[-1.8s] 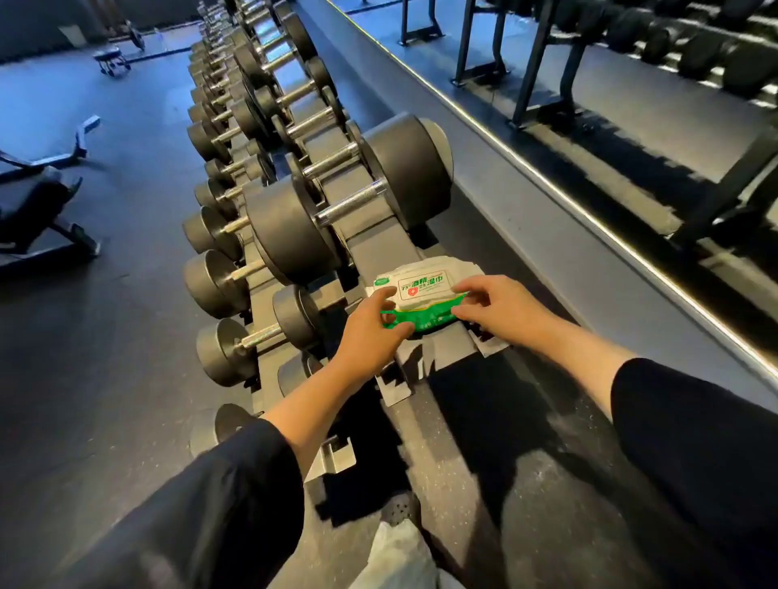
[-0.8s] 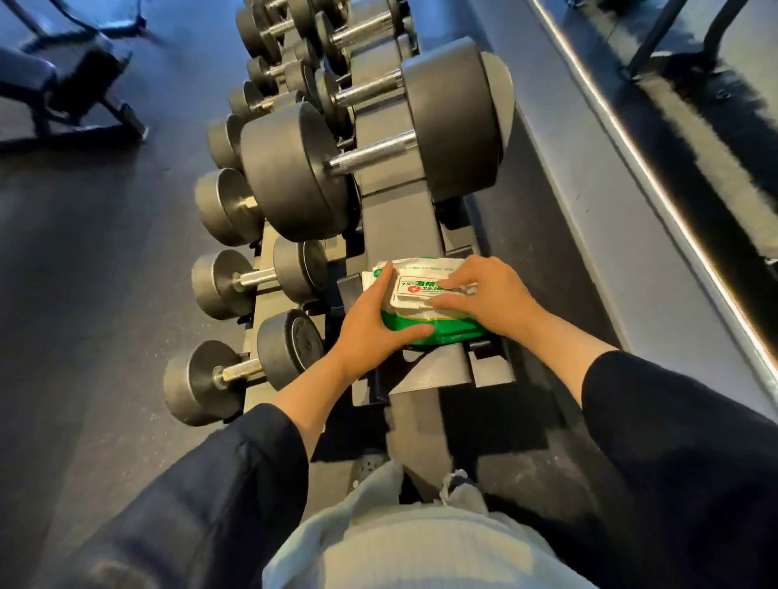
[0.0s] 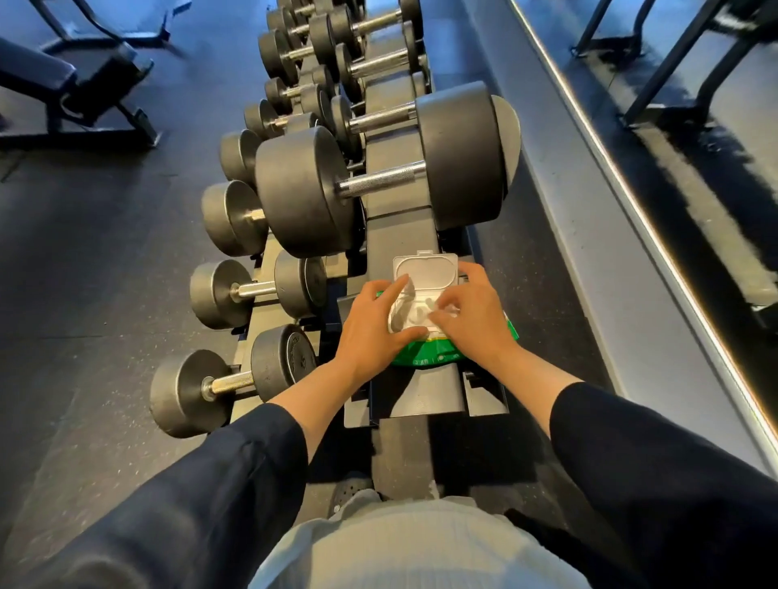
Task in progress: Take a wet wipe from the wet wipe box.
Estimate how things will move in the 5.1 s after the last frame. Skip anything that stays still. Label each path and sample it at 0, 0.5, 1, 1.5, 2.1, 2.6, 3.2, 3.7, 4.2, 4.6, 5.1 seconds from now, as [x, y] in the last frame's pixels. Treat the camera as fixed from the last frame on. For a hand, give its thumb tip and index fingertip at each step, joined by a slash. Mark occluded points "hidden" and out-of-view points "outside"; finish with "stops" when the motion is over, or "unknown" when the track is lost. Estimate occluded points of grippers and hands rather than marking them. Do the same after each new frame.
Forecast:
green and white wet wipe pack: [428, 322] [442, 322] [452, 323] [459, 324] [442, 325] [438, 326] [446, 320] [453, 324] [445, 318] [435, 323] [455, 319]
white wet wipe: [424, 310] [453, 297] [469, 288] [500, 282] [455, 304] [441, 305] [470, 267] [472, 247] [446, 308] [424, 304] [346, 324]
left hand: [425, 328]/[405, 273] [427, 322]/[411, 275] [441, 335]/[429, 281] [449, 332]/[440, 279] [425, 282]/[426, 282] [400, 297]/[408, 282] [427, 282]/[410, 241] [408, 289]/[432, 274] [416, 349]/[432, 318] [392, 339]/[397, 322] [323, 354]/[322, 347]
right hand: [427, 311]/[435, 306] [489, 283]/[487, 293] [520, 277]/[512, 283] [536, 271]/[534, 270] [465, 316]/[462, 311] [474, 312]/[465, 298] [503, 262]/[485, 258] [506, 254]/[490, 234] [462, 340]/[447, 308] [453, 325]/[441, 307] [380, 344]/[367, 323]

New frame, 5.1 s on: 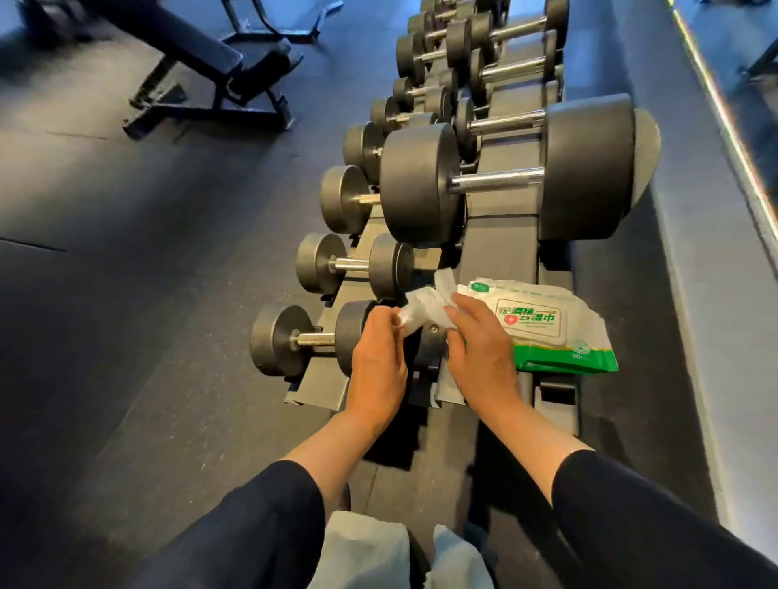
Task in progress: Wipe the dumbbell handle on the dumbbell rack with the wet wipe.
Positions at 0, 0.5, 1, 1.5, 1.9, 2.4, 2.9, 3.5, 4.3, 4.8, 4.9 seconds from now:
white wet wipe: [432, 304] [282, 259] [331, 284] [308, 335] [301, 357] [336, 358] [327, 353] [332, 346] [325, 338] [319, 330] [331, 327]
white wet wipe: hidden hidden [293, 290] [292, 297] hidden hidden hidden hidden hidden [289, 309] [289, 308]
left hand: [407, 324]/[407, 318] [287, 292]/[294, 271] [292, 294]/[304, 283] [278, 288]/[302, 293] [280, 329]/[307, 320] [289, 332]/[314, 325] [290, 333]/[314, 326] [287, 334]/[314, 326] [281, 328]/[311, 312] [276, 327]/[312, 309] [275, 326]/[312, 309]
right hand: [458, 331]/[450, 309] [288, 284]/[295, 248] [338, 292]/[337, 274] [303, 337]/[313, 330] [295, 363]/[308, 360] [338, 357]/[346, 352] [324, 350]/[327, 346] [330, 347]/[343, 344] [321, 342]/[329, 335] [316, 331]/[325, 326] [326, 331]/[337, 324]

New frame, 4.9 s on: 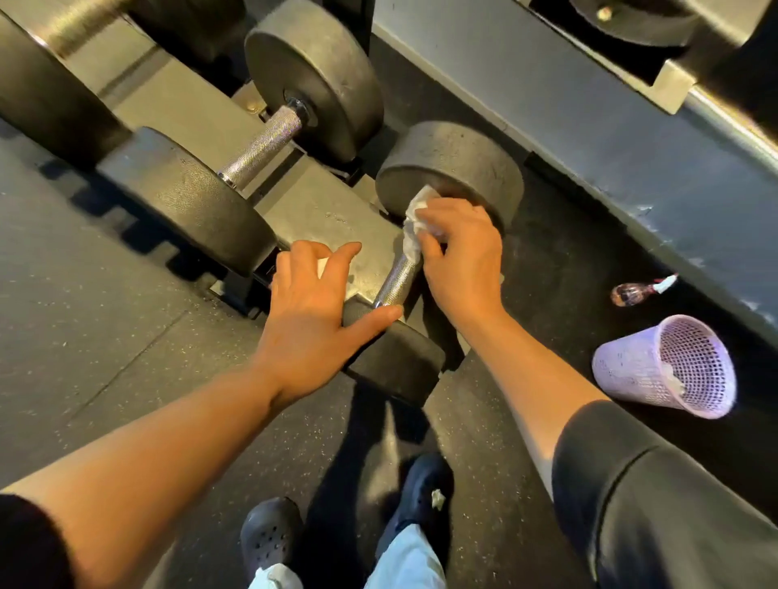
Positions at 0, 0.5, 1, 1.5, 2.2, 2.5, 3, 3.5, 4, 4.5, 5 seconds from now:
white wet wipe: [418, 217] [396, 270] [392, 233] [383, 259] [402, 226] [403, 291] [436, 291] [346, 172] [302, 129] [258, 175] [285, 147]
white wet wipe: [338, 277] [337, 282] [334, 280] [337, 281] [318, 271] [334, 285] hidden hidden hidden hidden [178, 148]
left hand: [398, 305]/[359, 235] [395, 307]/[352, 234] [391, 310]/[349, 234] [390, 303]/[344, 240] [394, 305]/[342, 233] [397, 305]/[343, 231] [412, 268]/[379, 221] [321, 188]/[316, 144] [210, 125]/[222, 107] [205, 122]/[224, 114] [210, 139]/[224, 115]
right hand: [423, 228]/[417, 205] [403, 294]/[387, 281] [407, 253]/[396, 247] [407, 287]/[382, 278] [417, 244]/[402, 224] [416, 306]/[400, 291] [425, 284]/[424, 273] [339, 167]/[341, 159] [296, 136]/[294, 119] [250, 192]/[249, 179] [279, 147]/[277, 131]

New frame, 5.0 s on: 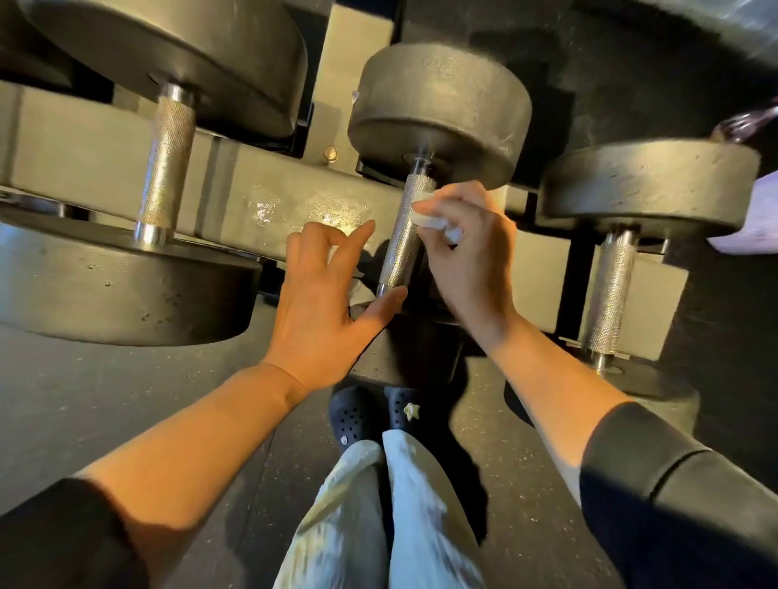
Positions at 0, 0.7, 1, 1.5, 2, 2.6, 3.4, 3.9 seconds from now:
white wet wipe: [435, 221] [411, 199] [394, 279] [399, 178] [385, 247] [375, 216] [380, 278] [434, 268]
white wet wipe: [359, 293] [357, 290] [342, 287] [325, 279] [322, 289] [321, 288] [308, 300] [357, 276]
left hand: [399, 279]/[368, 221] [402, 278]/[359, 217] [386, 289]/[349, 213] [362, 305]/[335, 224] [355, 309]/[333, 230] [354, 307]/[330, 229] [345, 314]/[317, 231] [398, 248]/[362, 195]
right hand: [428, 223]/[420, 207] [416, 222]/[404, 206] [409, 296]/[381, 281] [417, 226]/[396, 204] [423, 272]/[383, 263] [385, 249]/[379, 237] [402, 287]/[375, 290] [454, 281]/[425, 266]

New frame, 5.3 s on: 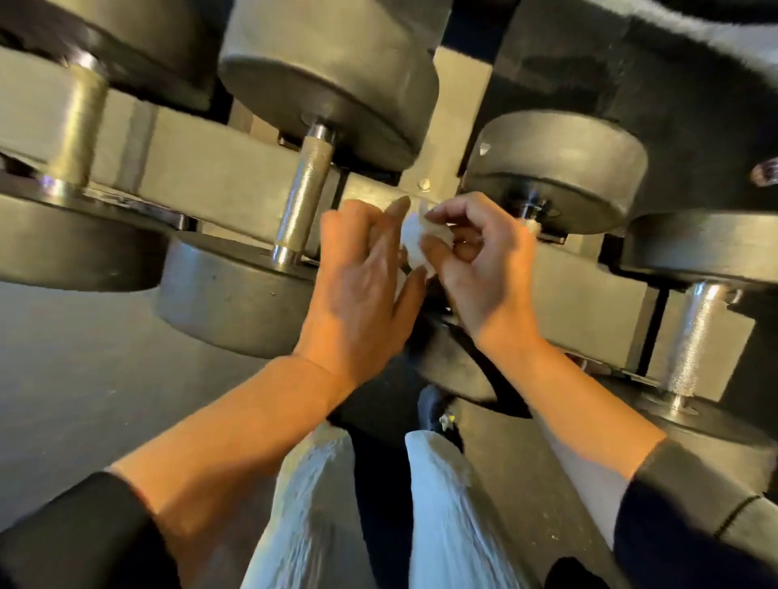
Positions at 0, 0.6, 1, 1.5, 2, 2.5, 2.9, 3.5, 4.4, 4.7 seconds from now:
white wet wipe: [423, 236] [334, 167] [313, 236] [323, 164] [317, 142] [285, 237] [293, 140] [265, 144] [284, 167] [268, 215]
white wet wipe: hidden hidden [227, 248] [232, 248] [227, 250] [224, 248] [217, 242] [189, 224] [197, 232] [194, 231]
left hand: [425, 261]/[402, 205] [267, 227]/[246, 149] [264, 227]/[247, 153] [270, 230]/[245, 160] [266, 233]/[244, 167] [266, 230]/[238, 164] [252, 221]/[227, 151] [194, 206]/[216, 159] [194, 209]/[223, 171] [189, 208]/[220, 171]
right hand: [424, 230]/[426, 221] [332, 171]/[327, 148] [312, 241]/[300, 223] [315, 166]/[310, 150] [323, 156]/[318, 134] [292, 248]/[280, 238] [306, 177]/[282, 160] [280, 183]/[255, 160] [312, 216]/[282, 195] [299, 229]/[261, 228]

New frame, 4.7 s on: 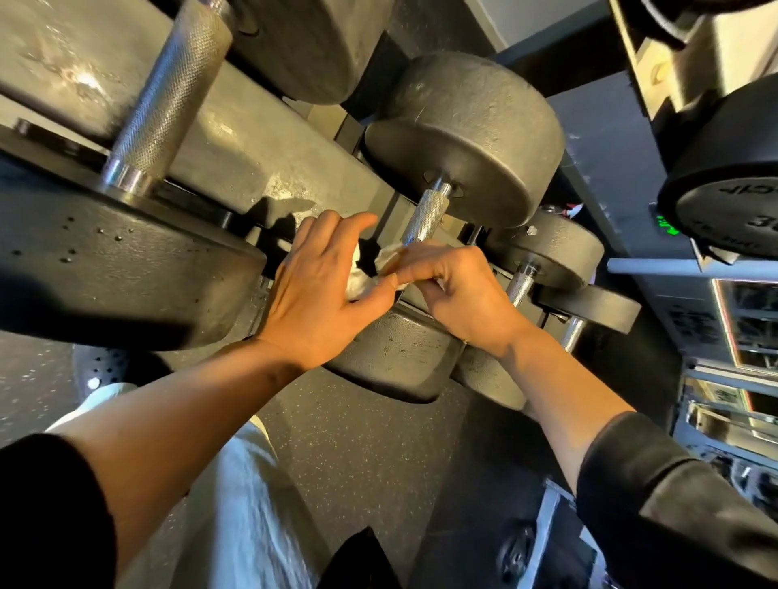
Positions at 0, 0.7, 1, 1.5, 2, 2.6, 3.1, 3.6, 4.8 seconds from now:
white wet wipe: [391, 259] [453, 262] [445, 228] [427, 271] [410, 204] [235, 64] [179, 174] [210, 103] [133, 138]
white wet wipe: [357, 281] [421, 288] [408, 293] [407, 291] [381, 257] [103, 149] [103, 168] [94, 160] [77, 146]
left hand: [395, 273]/[373, 214] [467, 281]/[445, 231] [447, 281]/[429, 237] [447, 279]/[426, 244] [434, 243]/[404, 185] [188, 129]/[126, 29] [192, 129]/[117, 28] [181, 124]/[122, 22] [156, 110]/[112, 5]
right hand: [425, 280]/[387, 271] [458, 267]/[458, 255] [437, 240]/[447, 215] [421, 275]/[426, 256] [406, 212]/[415, 169] [249, 39]/[231, 25] [174, 165]/[160, 157] [194, 96]/[182, 73] [180, 171]/[125, 125]

